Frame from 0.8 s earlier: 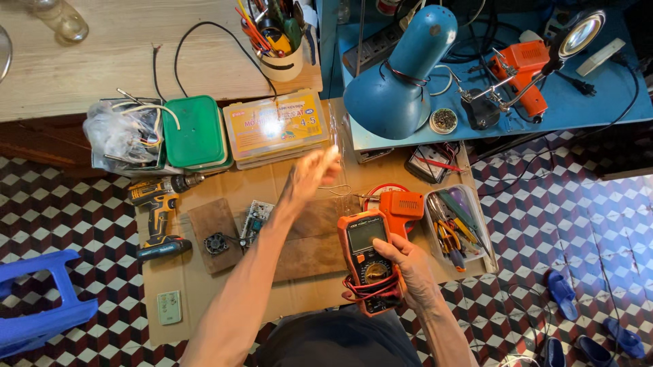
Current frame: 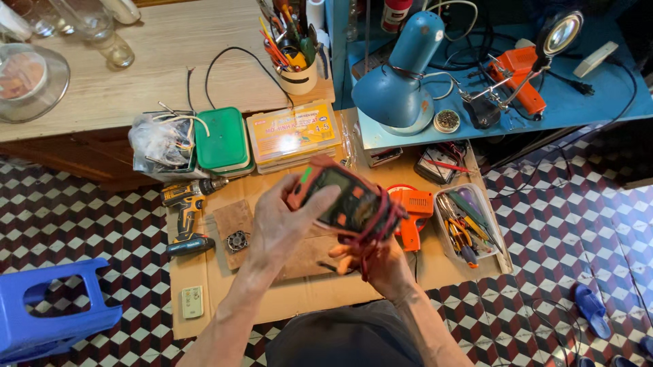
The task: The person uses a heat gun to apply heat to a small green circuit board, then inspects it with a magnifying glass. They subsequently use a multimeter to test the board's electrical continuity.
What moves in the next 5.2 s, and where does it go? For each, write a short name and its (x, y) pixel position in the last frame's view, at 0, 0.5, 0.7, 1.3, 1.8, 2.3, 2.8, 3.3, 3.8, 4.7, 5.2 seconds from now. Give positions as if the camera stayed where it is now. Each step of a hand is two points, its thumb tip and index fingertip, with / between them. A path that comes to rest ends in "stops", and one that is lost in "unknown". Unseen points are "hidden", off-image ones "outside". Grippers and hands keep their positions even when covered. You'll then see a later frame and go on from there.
orange and black digital multimeter: (345, 204) (289, 181) (287, 185) (287, 199) (277, 184) (285, 177) (288, 146) (318, 152) (334, 181) (315, 207) (316, 208)
red and black test leads with probes: (375, 230) (346, 207) (380, 203) (376, 206) (363, 284) (413, 296) (356, 263) (335, 250) stops
left hand: (335, 199)/(321, 187) (287, 173)/(272, 171) (281, 172)/(271, 171) (285, 173)/(279, 169) (261, 161)/(262, 158) (270, 149)/(270, 152) (284, 119)/(284, 135) (327, 139)/(324, 157) (334, 157)/(331, 174) (308, 178)/(309, 186) (323, 165)/(325, 181)
right hand: (373, 239)/(348, 220) (355, 238)/(361, 221) (380, 214)/(369, 222) (385, 217)/(374, 219) (395, 275)/(392, 282) (439, 309)/(438, 317) (376, 271)/(375, 264) (330, 185)/(337, 179) (345, 206)/(357, 205) (340, 217)/(352, 221) (338, 220)/(345, 214)

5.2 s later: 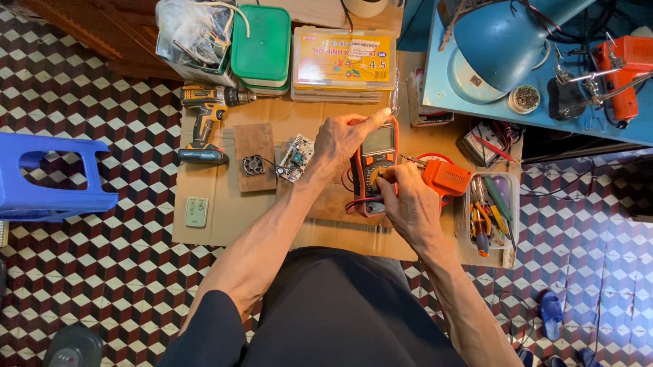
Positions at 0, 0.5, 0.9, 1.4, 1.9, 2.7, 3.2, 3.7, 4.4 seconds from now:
orange and black digital multimeter: (375, 166) (364, 181) (365, 182) (368, 178) (361, 187) (345, 108) (340, 86) stops
red and black test leads with probes: (355, 202) (355, 202) (355, 202) (355, 202) (355, 202) (385, 225) (375, 242) (339, 219) (343, 226)
left hand: (385, 118)/(373, 134) (390, 129)/(377, 150) (388, 132)/(379, 151) (386, 132)/(379, 149) (393, 145)/(371, 161) (333, 70)/(331, 87) (337, 45)/(324, 58) (406, 156)/(413, 196) (419, 229)/(426, 222)
right hand: (379, 182)/(387, 178) (367, 194)/(374, 188) (367, 197)/(373, 191) (367, 195)/(375, 189) (366, 208)/(363, 195) (412, 247)/(419, 235) (405, 255)/(403, 237) (358, 214)/(370, 214) (437, 237)/(419, 238)

